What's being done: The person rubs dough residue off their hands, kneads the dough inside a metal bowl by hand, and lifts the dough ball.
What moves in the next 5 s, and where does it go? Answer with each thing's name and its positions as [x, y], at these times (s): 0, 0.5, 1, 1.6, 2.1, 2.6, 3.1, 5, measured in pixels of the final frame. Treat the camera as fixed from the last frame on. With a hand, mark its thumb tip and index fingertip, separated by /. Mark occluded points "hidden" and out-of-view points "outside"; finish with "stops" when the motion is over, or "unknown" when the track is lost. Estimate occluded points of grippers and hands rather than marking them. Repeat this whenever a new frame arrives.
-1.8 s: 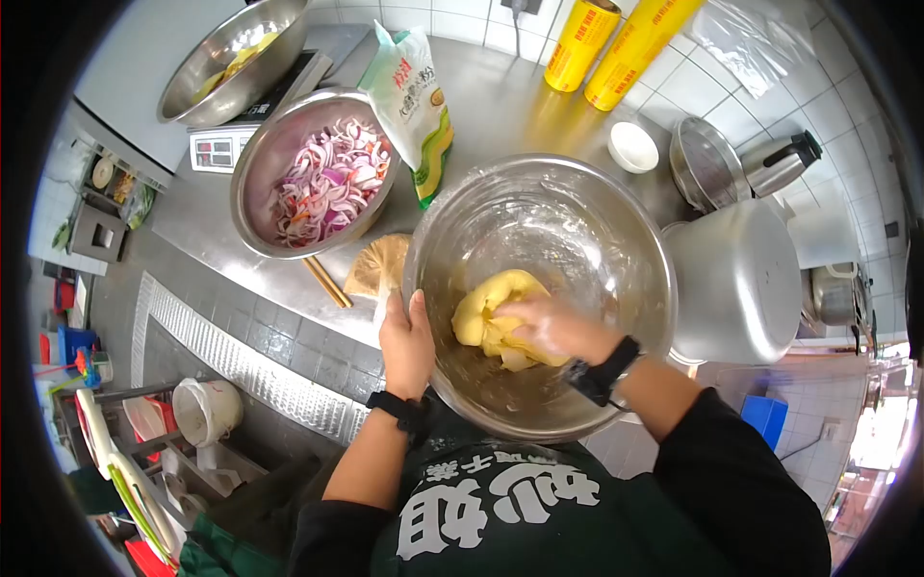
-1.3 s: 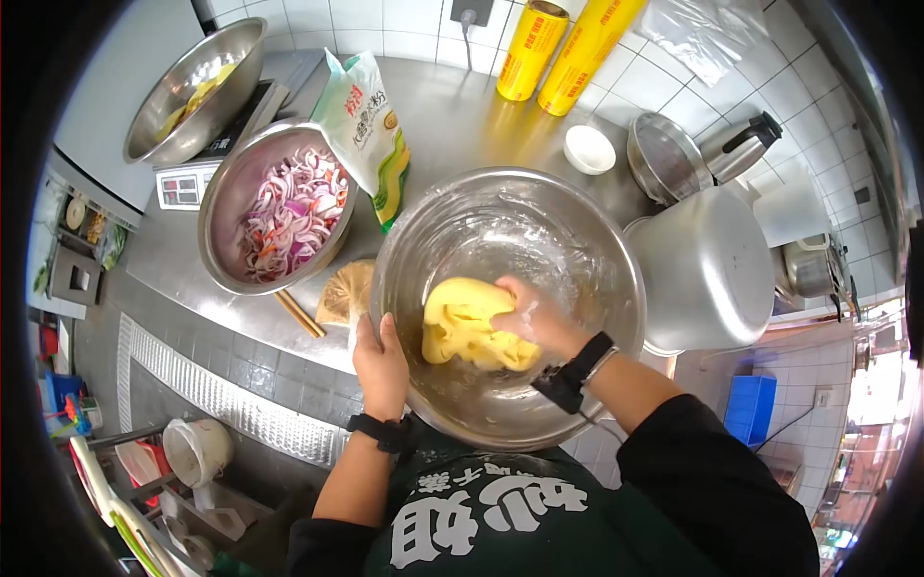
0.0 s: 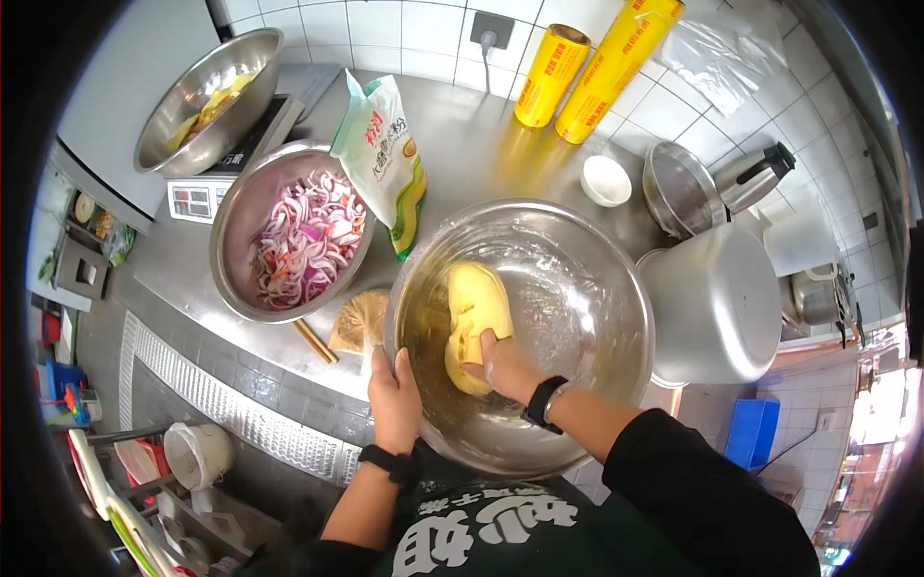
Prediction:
yellow dough ball: [476, 323] [473, 340] [472, 357] [444, 376] [462, 375] [479, 400] [471, 393] hidden
large steel mixing bowl: [520, 336] [517, 344] [499, 336] [502, 336] [503, 341] [500, 344] [503, 344] [419, 330]
left hand: [403, 353]/[391, 347] [398, 352]/[391, 350] [395, 355]/[386, 351] [394, 354]/[384, 346] [397, 353]/[385, 348] [393, 354]/[381, 349] [394, 351]/[381, 345] [348, 361]/[352, 350]
right hand: [465, 369]/[487, 344] [454, 265]/[455, 267] [464, 403]/[468, 397] [444, 386]/[453, 368] [453, 360]/[458, 341] [464, 389]/[468, 364] [490, 407]/[464, 367] [447, 429]/[431, 378]

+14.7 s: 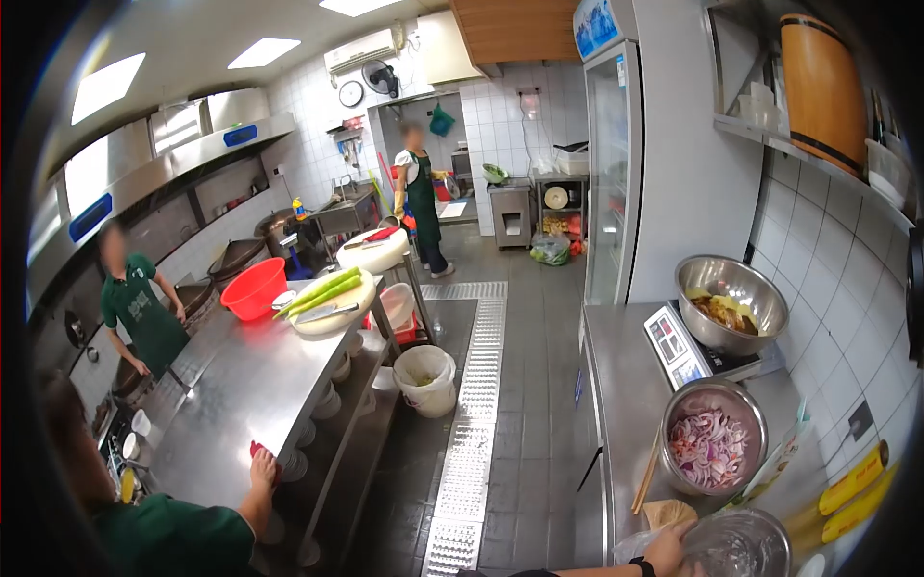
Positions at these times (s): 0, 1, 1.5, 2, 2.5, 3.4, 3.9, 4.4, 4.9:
yellow dough ball: hidden [712, 557] [707, 565] outside outside outside outside outside outside
large steel mixing bowl: [733, 548] [734, 567] outside outside outside outside outside outside outside
right hand: outside [695, 572]/[717, 556] [737, 540]/[740, 539] outside [670, 556]/[673, 560] outside outside outside outside

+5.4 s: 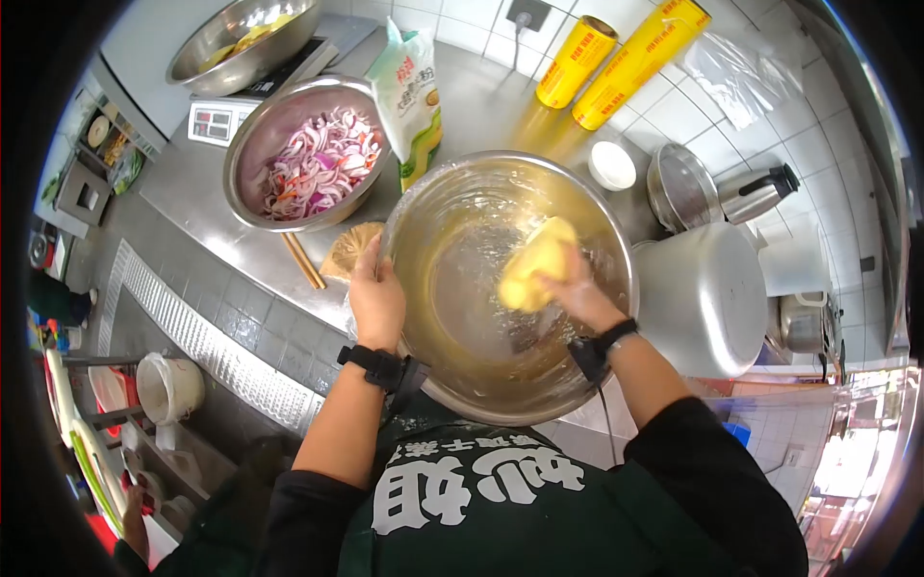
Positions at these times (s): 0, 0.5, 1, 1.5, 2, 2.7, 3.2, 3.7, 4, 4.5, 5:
yellow dough ball: [536, 265] [523, 281] [507, 260] [499, 289] [508, 288] [547, 278] [544, 282] [501, 274] [504, 276] [488, 310] [491, 296]
large steel mixing bowl: [510, 287] [510, 281] [513, 268] [509, 274] [512, 284] stops
left hand: [387, 261]/[378, 240] [383, 260]/[375, 238] [391, 265]/[378, 241] [387, 264]/[379, 241] [399, 210]/[384, 192] [413, 194]/[415, 169] [417, 196]/[417, 171] [415, 197]/[417, 173] stops
right hand: [538, 280]/[564, 239] [528, 257]/[543, 229] [491, 239]/[496, 211] [494, 309]/[480, 285] [546, 272]/[559, 255] [533, 305]/[559, 277] [551, 293]/[571, 262] [466, 295]/[488, 279] [511, 264]/[512, 258] [488, 348]/[493, 317] [524, 274]/[524, 269]

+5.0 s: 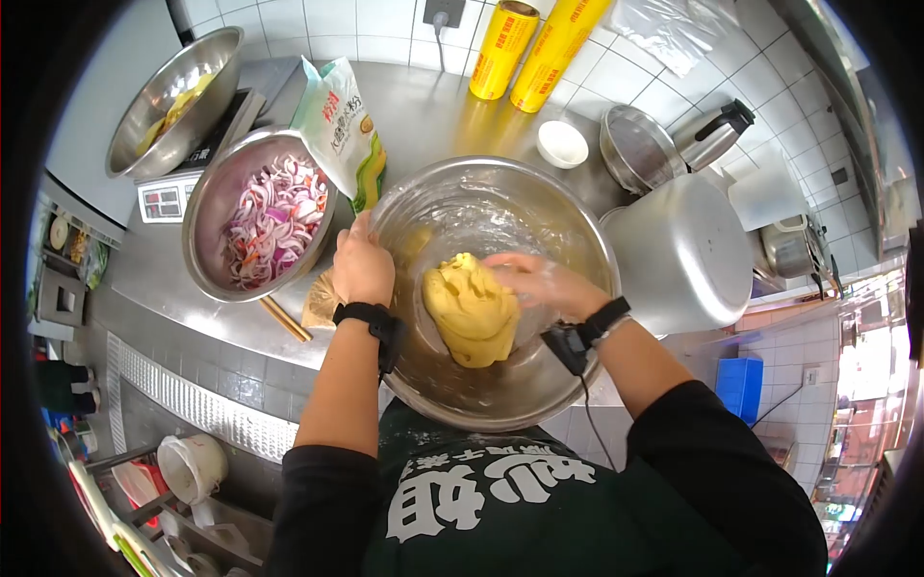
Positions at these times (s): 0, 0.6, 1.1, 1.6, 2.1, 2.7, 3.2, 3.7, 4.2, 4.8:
yellow dough ball: [471, 310] [497, 257] [496, 255] [495, 267] [497, 259] [487, 264] [497, 263] [495, 269] stops
right hand: [498, 282]/[497, 274] [508, 271]/[522, 236] [495, 270]/[499, 242] [514, 285]/[518, 275] [465, 264]/[468, 276] [483, 259]/[483, 259] [494, 307]/[487, 277] [506, 293]/[512, 286] [518, 313]/[518, 313] [507, 294]/[512, 301]

